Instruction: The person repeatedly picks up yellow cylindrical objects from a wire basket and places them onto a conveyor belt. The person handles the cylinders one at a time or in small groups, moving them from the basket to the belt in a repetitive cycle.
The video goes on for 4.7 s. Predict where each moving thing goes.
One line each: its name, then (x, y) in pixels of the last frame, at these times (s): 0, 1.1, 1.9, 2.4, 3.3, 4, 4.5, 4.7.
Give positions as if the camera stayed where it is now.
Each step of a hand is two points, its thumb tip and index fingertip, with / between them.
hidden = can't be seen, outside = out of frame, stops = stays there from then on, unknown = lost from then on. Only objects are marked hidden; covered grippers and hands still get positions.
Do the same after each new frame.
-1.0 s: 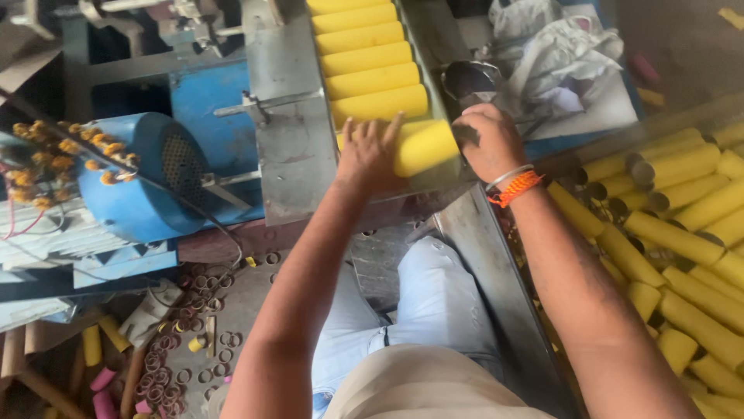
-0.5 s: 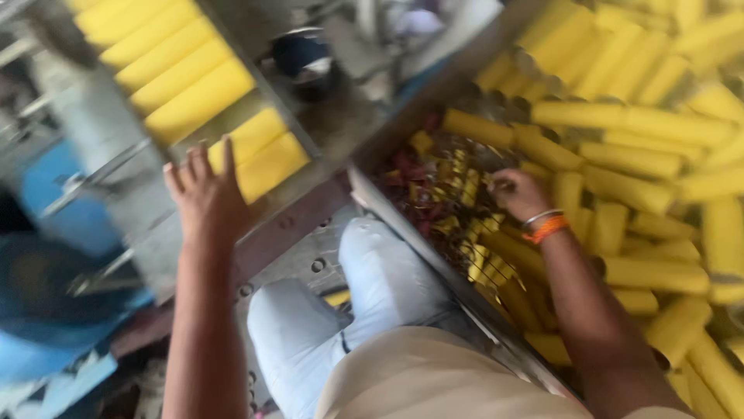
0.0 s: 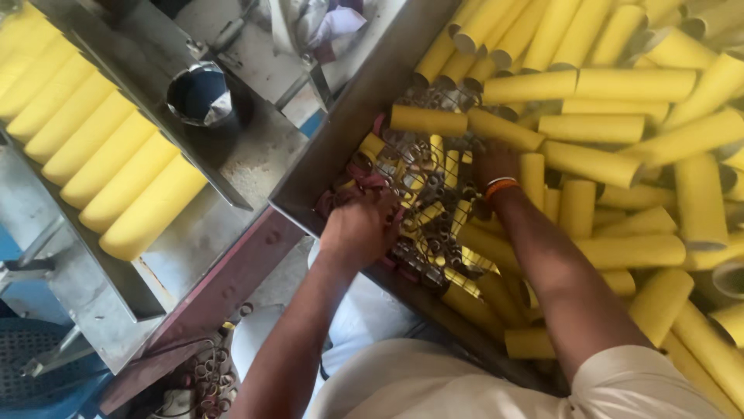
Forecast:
pair of yellow cardboard tubes: hidden (379, 177) (178, 215) (114, 207) stops
pair of yellow cardboard tubes: hidden hidden hidden hidden hidden (180, 235) (188, 223) (133, 223)
left hand: (401, 216)/(389, 192) (375, 221)/(354, 185) (237, 247)/(157, 191) (425, 256)/(404, 201) (409, 246)/(402, 213) (242, 252)/(136, 202) (241, 246)/(165, 193) (311, 239)/(263, 190)
right hand: (476, 160)/(478, 154) (450, 128)/(445, 109) (262, 169)/(261, 159) (476, 211)/(480, 202) (501, 181)/(503, 187) (243, 178)/(202, 164) (399, 165)/(395, 155) (456, 231)/(455, 223)

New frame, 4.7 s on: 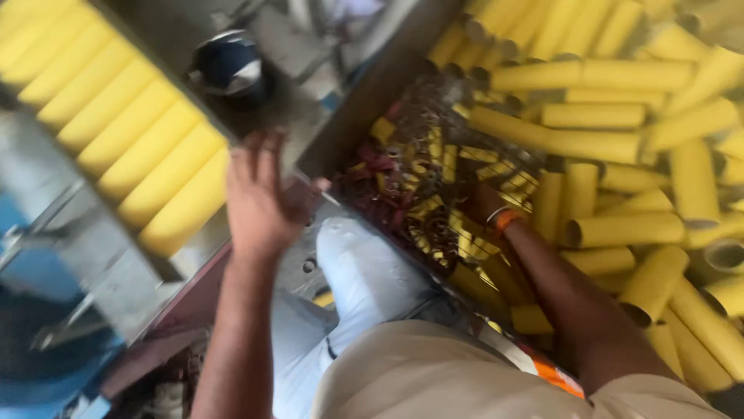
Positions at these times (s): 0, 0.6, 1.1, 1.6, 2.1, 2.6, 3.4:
pair of yellow cardboard tubes: hidden hidden (567, 132) (462, 151) (181, 197) (185, 187) (165, 178)
left hand: (325, 186)/(280, 136) (416, 206)/(403, 176) (415, 205)/(406, 183) (386, 221)/(373, 184) (265, 208)/(155, 150) (242, 213)/(171, 160) (403, 208)/(391, 175)
right hand: (455, 201)/(454, 193) (605, 125)/(642, 99) (590, 119)/(605, 112) (511, 134)/(513, 120) (242, 117)/(218, 88) (371, 131)/(370, 119) (482, 179)/(489, 145)

